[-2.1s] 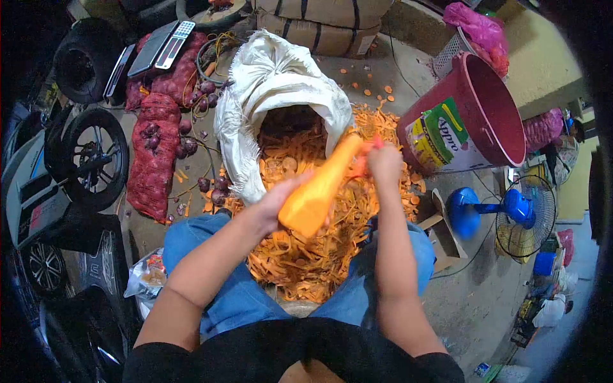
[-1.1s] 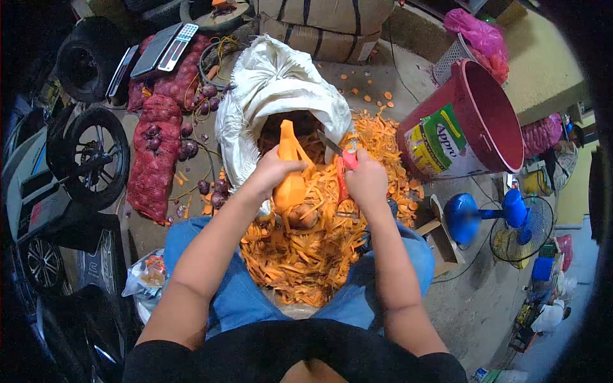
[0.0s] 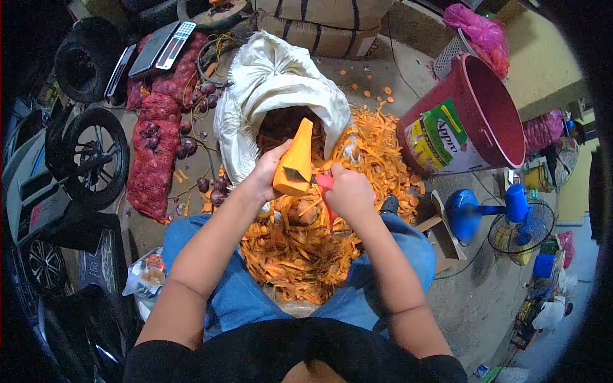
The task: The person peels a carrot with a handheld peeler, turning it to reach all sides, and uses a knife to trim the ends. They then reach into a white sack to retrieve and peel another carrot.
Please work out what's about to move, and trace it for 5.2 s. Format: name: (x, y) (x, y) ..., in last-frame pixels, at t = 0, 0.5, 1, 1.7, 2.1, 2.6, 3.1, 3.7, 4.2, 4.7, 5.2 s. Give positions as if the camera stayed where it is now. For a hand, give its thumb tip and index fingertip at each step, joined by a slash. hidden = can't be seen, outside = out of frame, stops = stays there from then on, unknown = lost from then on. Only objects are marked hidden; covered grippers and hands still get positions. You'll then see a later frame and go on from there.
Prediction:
peeled tapered carrot: (296, 161) (304, 203) (287, 177) (296, 165) (287, 160) (293, 156) (295, 157) (295, 157) (295, 154) (312, 188) (297, 179)
knife with red handle: (314, 179) (367, 139) (348, 145) (338, 160) (334, 158) (308, 180) (310, 180) (312, 179) (312, 177) (343, 152) (369, 140)
orange plastic peeler: (329, 209) (356, 169) (342, 175) (346, 193) (339, 189) (322, 209) (324, 206) (323, 204) (321, 202) (336, 179) (353, 164)
left hand: (289, 139)/(308, 151) (303, 177)/(320, 192) (303, 165)/(304, 165) (292, 144)/(307, 154) (283, 138)/(300, 149) (287, 135)/(306, 145) (287, 136)/(304, 148) (286, 137)/(304, 147) (278, 133)/(294, 133) (308, 165)/(324, 174) (293, 161)/(307, 168)
right hand: (329, 184)/(337, 179) (368, 150)/(374, 155) (351, 159)/(358, 156) (352, 169)/(359, 171) (348, 171)/(354, 169) (326, 188)/(333, 182) (324, 183)/(332, 179) (324, 183)/(331, 175) (324, 180)/(329, 174) (341, 159)/(349, 161) (359, 145)/(361, 152)

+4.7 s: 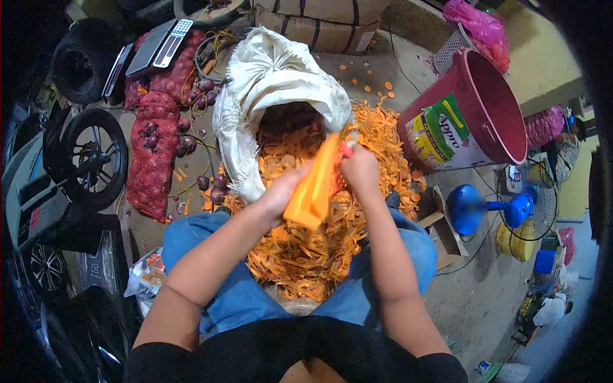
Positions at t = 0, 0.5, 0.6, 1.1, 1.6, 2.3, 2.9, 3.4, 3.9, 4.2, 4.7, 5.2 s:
peeled tapered carrot: (314, 186) (298, 176) (297, 171) (300, 161) (307, 182) (294, 161) (293, 157) (306, 151) (295, 157) (299, 176) (311, 195) (540, 138)
knife with red handle: (345, 148) (371, 136) (349, 149) (319, 173) (348, 146) (352, 148) (344, 148) (342, 154) (396, 136) (448, 157) (480, 189) (484, 186)
orange plastic peeler: (338, 176) (355, 161) (341, 174) (334, 205) (343, 177) (360, 184) (348, 181) (340, 185) (374, 177) (421, 179) (476, 179) (479, 177)
left hand: (309, 163)/(326, 171) (294, 158)/(309, 165) (292, 152)/(311, 162) (291, 141)/(310, 152) (298, 157)/(317, 170) (295, 147)/(306, 142) (301, 149)/(305, 139) (303, 166)/(300, 138) (300, 144)/(304, 137) (296, 153)/(304, 161) (318, 193)/(307, 197) (514, 111)/(506, 87)
right hand: (343, 155)/(351, 157) (361, 142)/(363, 148) (348, 153)/(353, 153) (334, 179)/(341, 176) (349, 156)/(358, 158) (363, 161)/(371, 157) (357, 164)/(365, 161) (344, 164)/(347, 162) (375, 150)/(369, 153) (428, 151)/(423, 151) (487, 175)/(482, 170) (490, 171)/(485, 165)

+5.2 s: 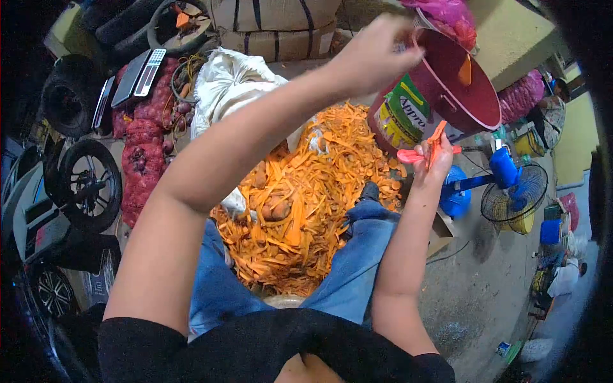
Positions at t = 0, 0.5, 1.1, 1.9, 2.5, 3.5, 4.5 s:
thick blunt carrot: hidden hidden hidden hidden (255, 140) (271, 184) (267, 177)
knife with red handle: (443, 151) (414, 127) (384, 113) (361, 114) (360, 114) (304, 124) (367, 98)
orange plastic peeler: (435, 144) (396, 130) (360, 137) (340, 144) (330, 135) (277, 155) (336, 112)
left hand: (420, 53)/(411, 36) (248, 190)/(245, 191) (257, 140)/(254, 137) (243, 110)/(238, 109) (246, 128)/(265, 141) (261, 153)/(282, 159) (262, 161)/(279, 173)
right hand: (446, 135)/(438, 130) (407, 111)/(399, 108) (368, 109)/(363, 108) (347, 116)/(347, 122) (343, 110)/(337, 113) (292, 120)/(293, 126) (350, 96)/(346, 105)

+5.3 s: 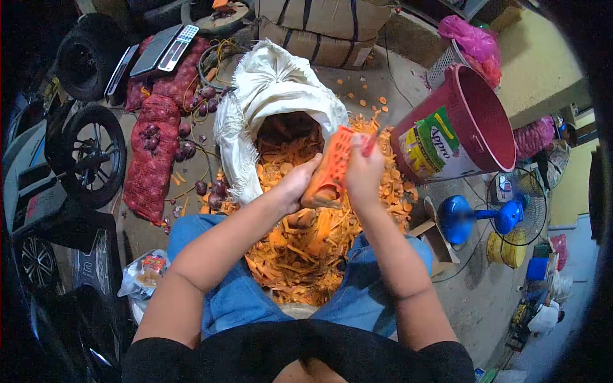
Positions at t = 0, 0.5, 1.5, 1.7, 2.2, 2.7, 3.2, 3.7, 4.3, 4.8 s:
thick blunt carrot: (320, 185) (325, 175) (342, 190) (335, 189) (324, 172) (320, 177) (329, 190) (317, 178) stops
knife with red handle: (371, 143) (392, 137) (425, 128) (434, 128) (407, 132) (367, 134) (391, 127) (368, 131) (369, 137) (359, 137)
orange plastic peeler: (334, 164) (354, 151) (396, 134) (395, 133) (373, 139) (329, 160) (359, 140) (327, 157) stops
left hand: (322, 156)/(336, 168) (322, 159)/(338, 174) (338, 173)/(350, 176) (331, 174)/(343, 183) (318, 152)/(337, 166) (318, 156)/(335, 159) (328, 173)/(341, 188) (315, 152)/(331, 161) (313, 156)/(332, 159) (312, 150)/(332, 155)
right hand: (358, 136)/(353, 141) (375, 128)/(369, 135) (416, 119)/(409, 127) (420, 118)/(410, 125) (398, 120)/(393, 122) (351, 130)/(343, 139) (382, 121)/(378, 128) (351, 126)/(345, 134) (351, 132)/(344, 137) (349, 131)/(349, 141)

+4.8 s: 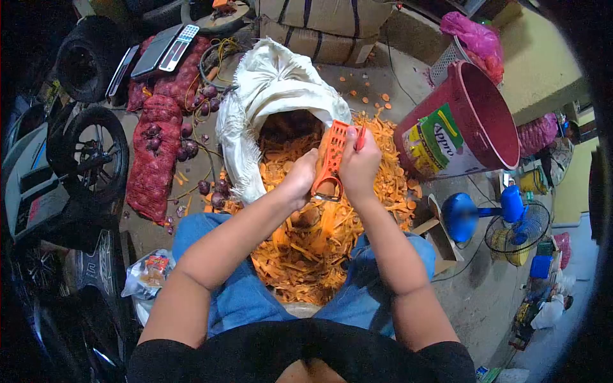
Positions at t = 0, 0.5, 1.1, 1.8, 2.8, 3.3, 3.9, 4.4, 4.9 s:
thick blunt carrot: (324, 177) (339, 188) (314, 165) (331, 188) (328, 184) (339, 200) (329, 177) (323, 170) (330, 163)
knife with red handle: (362, 135) (431, 132) (407, 133) (386, 135) (435, 131) (424, 130) (380, 134) (392, 130) (420, 130)
orange plastic peeler: (331, 159) (403, 133) (368, 147) (351, 145) (399, 135) (394, 135) (347, 151) (351, 146) (376, 141)
left hand: (315, 149)/(335, 153) (336, 170)/(347, 180) (307, 149)/(326, 157) (322, 160)/(338, 171) (326, 167)/(340, 180) (335, 176)/(347, 192) (320, 162)/(338, 170) (316, 154)/(336, 163) (330, 148)/(340, 150)
right hand: (352, 129)/(352, 140) (421, 124)/(416, 130) (391, 123)/(382, 129) (378, 124)/(373, 131) (420, 124)/(412, 128) (417, 123)/(410, 128) (371, 128)/(365, 135) (376, 125)/(366, 134) (401, 121)/(394, 124)

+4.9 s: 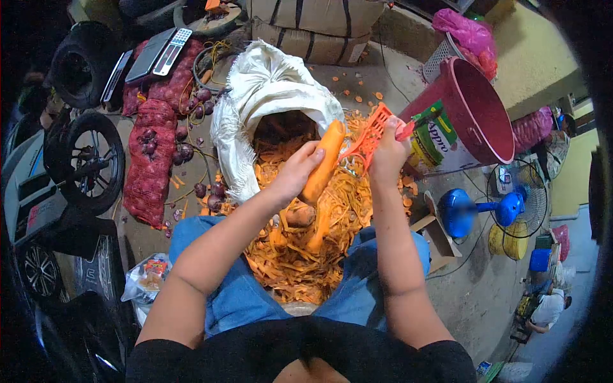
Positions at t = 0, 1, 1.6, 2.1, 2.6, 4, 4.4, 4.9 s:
thick blunt carrot: (322, 163) (317, 145) (312, 158) (310, 146) (314, 155) (314, 142) (313, 145) (296, 135)
knife with red handle: (411, 126) (341, 141) (341, 149) (342, 131) (350, 130) (340, 143) (335, 145) (311, 154)
orange plastic peeler: (368, 139) (346, 173) (336, 177) (328, 180) (341, 182) (333, 176) (327, 176) (306, 192)
left hand: (321, 148)/(331, 149) (323, 166)/(320, 140) (317, 183)/(320, 150) (303, 156)/(302, 132) (299, 179)/(296, 162) (310, 168)/(310, 144) (306, 170)/(306, 145) (322, 159)/(312, 135)
right hand: (392, 119)/(385, 122) (354, 150)/(355, 144) (335, 158)/(335, 159) (319, 140)/(309, 140) (336, 142)/(328, 144) (338, 148)/(340, 147) (335, 153)/(331, 147) (305, 173)/(310, 180)

